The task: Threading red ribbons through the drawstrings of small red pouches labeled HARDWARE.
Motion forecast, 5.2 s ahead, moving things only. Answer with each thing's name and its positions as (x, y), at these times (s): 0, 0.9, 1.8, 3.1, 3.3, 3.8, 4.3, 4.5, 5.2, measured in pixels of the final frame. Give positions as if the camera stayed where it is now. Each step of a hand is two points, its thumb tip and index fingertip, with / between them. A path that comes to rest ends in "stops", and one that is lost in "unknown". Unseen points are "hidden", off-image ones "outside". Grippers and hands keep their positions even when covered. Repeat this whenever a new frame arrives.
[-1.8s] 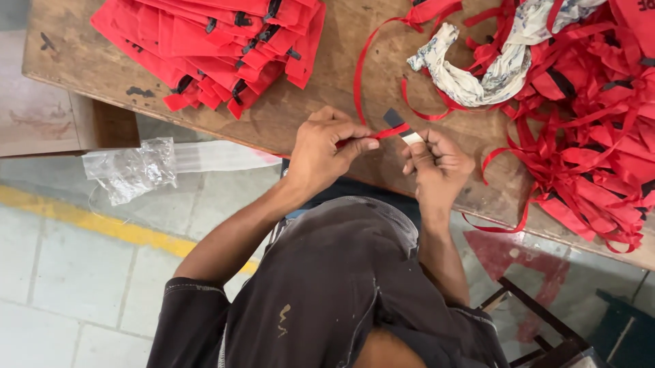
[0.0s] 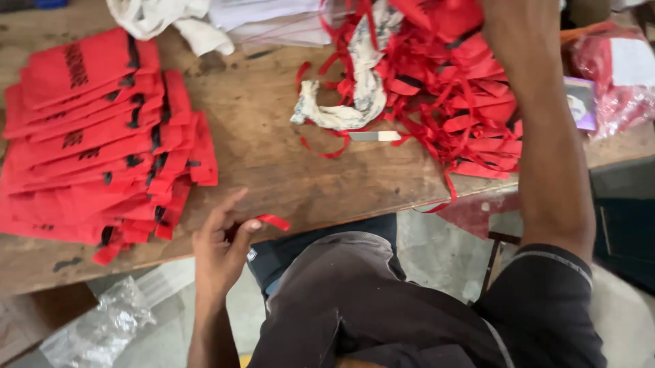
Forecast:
red HARDWARE pouch: hidden hidden (271, 130) (268, 127) (276, 136) (279, 139) (283, 137) stops
red ribbon: (271, 221) (281, 223) (322, 208) (319, 215) (316, 213) (313, 214) (327, 212) (326, 215) (319, 228)
left hand: (256, 220)/(243, 192) (273, 228)/(268, 215) (313, 213)/(309, 205) (301, 166)/(278, 147) (308, 183)/(284, 159) (310, 185)/(282, 164) (309, 175)/(299, 170) (312, 176)/(303, 169) (317, 180)/(307, 168)

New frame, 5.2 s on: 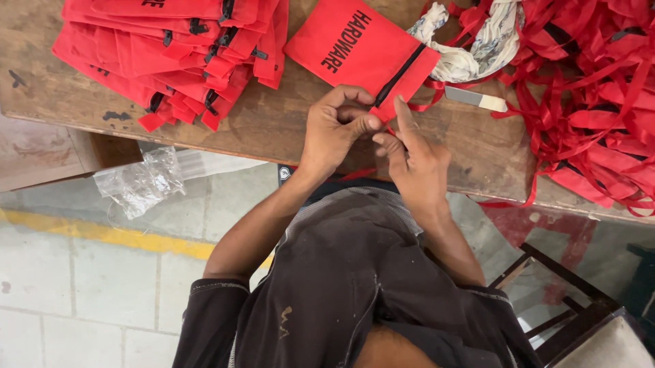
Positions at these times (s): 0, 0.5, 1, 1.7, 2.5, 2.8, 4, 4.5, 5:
red HARDWARE pouch: (361, 54) (356, 54) (348, 54) (343, 49) (340, 48) (336, 46) (385, 71) (404, 112) (388, 99)
red ribbon: (362, 173) (360, 173) (352, 170) (353, 169) (371, 132) (365, 135) (318, 174) (342, 161) (326, 191)
left hand: (377, 118)/(370, 100) (375, 121)/(363, 94) (356, 116)/(360, 100) (358, 120)/(352, 111) (373, 139)/(360, 117) (364, 139)/(369, 123) (348, 165)/(338, 151) (299, 141)/(308, 151) (309, 157)/(310, 147)
right hand: (386, 134)/(400, 97) (377, 132)/(374, 107) (376, 129)/(373, 113) (365, 125)/(371, 102) (371, 112)/(368, 109) (368, 106)/(370, 96) (400, 173)/(401, 160) (372, 181)/(378, 165) (354, 193)/(368, 180)

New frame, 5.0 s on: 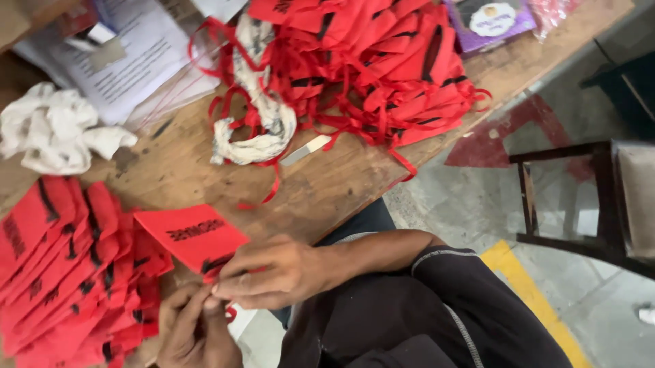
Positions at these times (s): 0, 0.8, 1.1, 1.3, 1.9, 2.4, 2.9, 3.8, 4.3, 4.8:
red HARDWARE pouch: (194, 237) (198, 290) (206, 277) (195, 285) (228, 314) (200, 292) (195, 289) (187, 338) (168, 332) (202, 290)
red ribbon: (229, 311) (172, 259) (184, 279) (176, 288) (208, 280) (204, 270) (198, 273) (230, 286) (233, 289) (198, 262)
left hand: (214, 294)/(210, 286) (194, 304)/(162, 306) (193, 299)/(165, 302) (186, 292)/(167, 303) (202, 297)/(213, 285) (198, 299)/(206, 283) (177, 305)/(200, 288) (207, 320)/(170, 330) (205, 316)/(178, 319) (206, 289)/(204, 282)
right hand: (236, 301)/(223, 293) (192, 275)/(187, 273) (205, 261)/(208, 263) (204, 278)/(196, 270) (205, 278)/(200, 279) (204, 259)/(207, 247) (224, 250)/(216, 249) (253, 245)/(230, 252) (233, 259)/(232, 255) (220, 260)/(201, 249)

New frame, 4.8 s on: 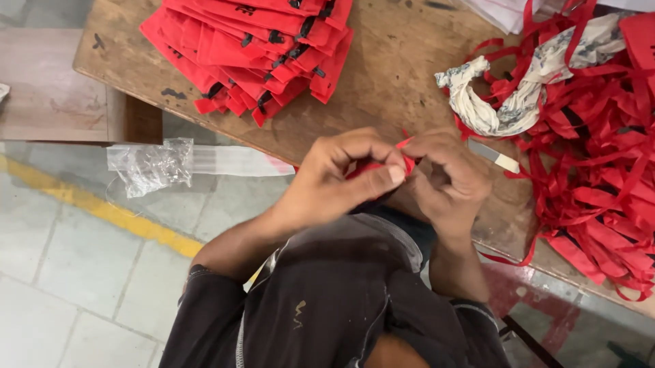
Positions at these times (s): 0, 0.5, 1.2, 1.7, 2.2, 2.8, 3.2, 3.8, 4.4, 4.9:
small knife with cream handle: (493, 155) (493, 155) (493, 155) (493, 155) (493, 155) (493, 155) (493, 155) (493, 155) (470, 180) (458, 189)
red HARDWARE pouch: (377, 169) (387, 173) (400, 191) (397, 206) (415, 167) (428, 114) (452, 46) stops
red ribbon: (405, 151) (416, 165) (422, 189) (431, 181) (425, 184) (413, 142) (396, 98) (438, 128) (393, 148) (405, 166)
left hand: (399, 178)/(398, 170) (394, 174)/(405, 167) (392, 180)/(394, 168) (395, 190)/(396, 177) (410, 190)/(411, 176) (377, 179)/(380, 161) (353, 163)/(358, 144) (414, 205)/(426, 197) (388, 196)/(396, 139) (388, 220)/(412, 144)
right hand: (400, 164)/(415, 145) (406, 175)/(424, 164) (445, 198)/(438, 193) (455, 181)/(452, 169) (445, 180)/(449, 173) (488, 121)/(487, 107) unknown

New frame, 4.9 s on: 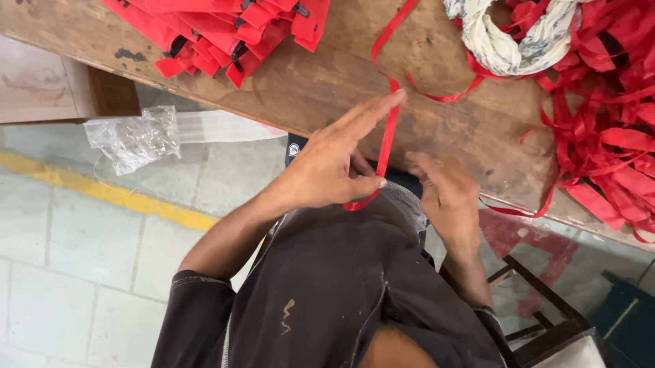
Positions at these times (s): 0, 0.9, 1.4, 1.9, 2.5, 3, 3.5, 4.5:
small knife with cream handle: (456, 143) (426, 165) (529, 153) (502, 133) (322, 127) (301, 126) (336, 121) (420, 7)
red ribbon: (392, 118) (387, 96) (338, 74) (338, 74) (338, 74) hidden hidden hidden
short red ribbon offcut: hidden hidden (295, 206) (241, 184) (263, 164) stops
left hand: (375, 184)/(398, 91) (384, 173)/(411, 112) (283, 210)/(310, 151) (227, 177)/(221, 157) (332, 141)/(346, 142) (310, 139)/(320, 147) (342, 130)/(345, 140) (174, 116)/(151, 107)
right hand: (429, 176)/(414, 152) (435, 165)/(431, 154) (526, 159)/(532, 154) (496, 144)/(494, 145) (370, 128)/(377, 84) unknown

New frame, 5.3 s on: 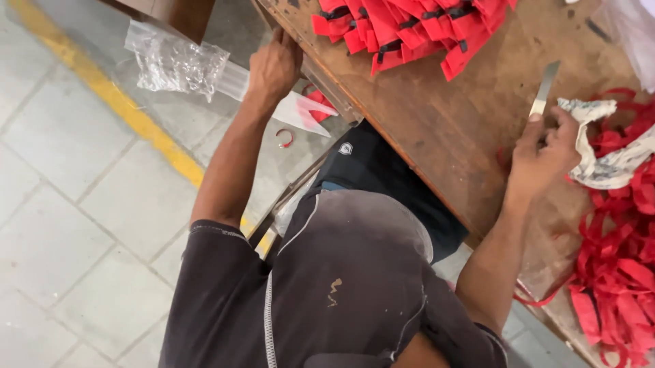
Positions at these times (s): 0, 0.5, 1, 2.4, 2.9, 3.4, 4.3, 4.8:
small knife with cream handle: (543, 92) (548, 95) (553, 102) (522, 107) stops
wooden drawer: (307, 70) (277, 82) (276, 102) stops
plastic-wrapped pack of red ribbon rolls: hidden (234, 43) hidden (384, 174) (375, 174) (387, 206) (407, 229) (406, 214)
left hand: (299, 46)/(294, 29) (234, 97)/(221, 96) (234, 34)/(235, 18) (393, 181)/(389, 123) (379, 194)/(379, 154) (389, 248)/(408, 190) (400, 264)/(421, 211) (413, 241)/(428, 178)
right hand: (537, 121)/(550, 117) (532, 131)/(548, 116) (541, 134)/(552, 124) (383, 177)/(392, 172) (384, 173)/(395, 176) (407, 232)/(412, 216) (432, 206)/(427, 230) (414, 223)/(420, 200)

